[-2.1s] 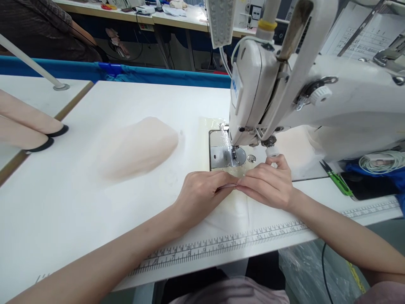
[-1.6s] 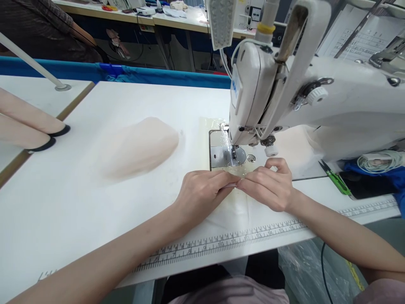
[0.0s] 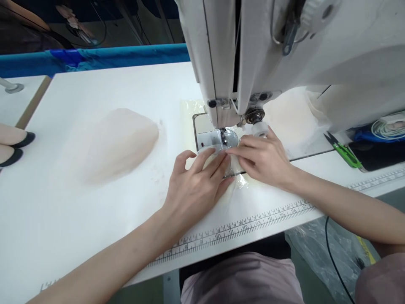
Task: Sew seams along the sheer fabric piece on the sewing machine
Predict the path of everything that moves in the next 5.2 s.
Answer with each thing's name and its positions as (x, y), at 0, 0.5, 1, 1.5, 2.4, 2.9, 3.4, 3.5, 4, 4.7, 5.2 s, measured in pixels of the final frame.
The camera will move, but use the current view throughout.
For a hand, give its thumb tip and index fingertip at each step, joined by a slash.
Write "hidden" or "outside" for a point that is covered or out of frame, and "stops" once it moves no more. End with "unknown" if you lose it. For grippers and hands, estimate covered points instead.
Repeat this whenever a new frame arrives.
left hand: (230, 175)/(234, 160) (228, 168)/(231, 154) (228, 166)/(230, 151) (227, 162)/(229, 148) (223, 150)/(226, 146) (225, 154)/(223, 160) (222, 174)/(235, 163) (221, 174)/(234, 163) (218, 168)/(231, 158) (215, 166)/(227, 154) (214, 164)/(226, 152)
right hand: (240, 150)/(230, 152) (242, 152)/(235, 153) (241, 151)/(232, 150) (242, 150)/(233, 146) (237, 139)/(233, 142) (237, 145)/(233, 149) (242, 156)/(235, 164) (242, 156)/(235, 164) (240, 152)/(237, 161) (241, 151)/(234, 155) (246, 153)/(233, 154)

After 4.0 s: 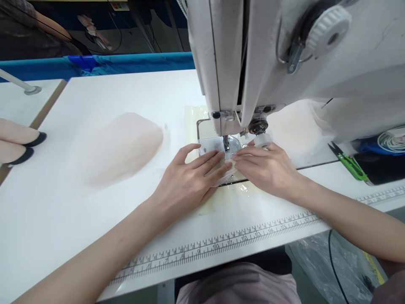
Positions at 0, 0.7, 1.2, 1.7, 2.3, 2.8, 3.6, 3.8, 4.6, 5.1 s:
left hand: (220, 176)/(233, 166) (217, 174)/(230, 162) (216, 171)/(229, 160) (216, 167)/(228, 157) (216, 164)/(230, 154) (220, 166)/(228, 153) (204, 161)/(224, 155) (210, 163)/(227, 158) (220, 170)/(233, 159) (219, 169)/(231, 156)
right hand: (243, 160)/(239, 169) (244, 159)/(236, 163) (248, 161)/(236, 162) (248, 158)/(236, 158) (249, 157)/(234, 155) (246, 156)/(233, 153) (231, 173)/(227, 171) (230, 169)/(235, 164) (237, 157)/(236, 149) (244, 157)/(234, 158)

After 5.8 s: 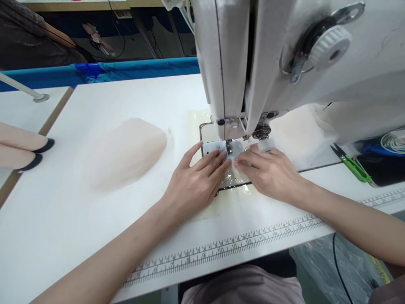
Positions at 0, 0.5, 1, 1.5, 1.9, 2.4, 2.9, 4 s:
small sheer pale pink fabric piece: (230, 155) (229, 154) (229, 155) (229, 152) (229, 154) (230, 153) (222, 181) (193, 225)
left hand: (221, 173)/(234, 161) (220, 170)/(234, 159) (219, 174)/(234, 161) (219, 167)/(232, 152) (221, 162)/(230, 148) (223, 163)/(226, 149) (211, 175)/(201, 181) (167, 214)/(201, 197)
right hand: (248, 163)/(238, 166) (249, 161)/(237, 161) (247, 163)/(238, 166) (247, 159)/(235, 161) (247, 156)/(234, 156) (252, 154)/(236, 151) (244, 197)/(234, 181) (202, 232)/(179, 218)

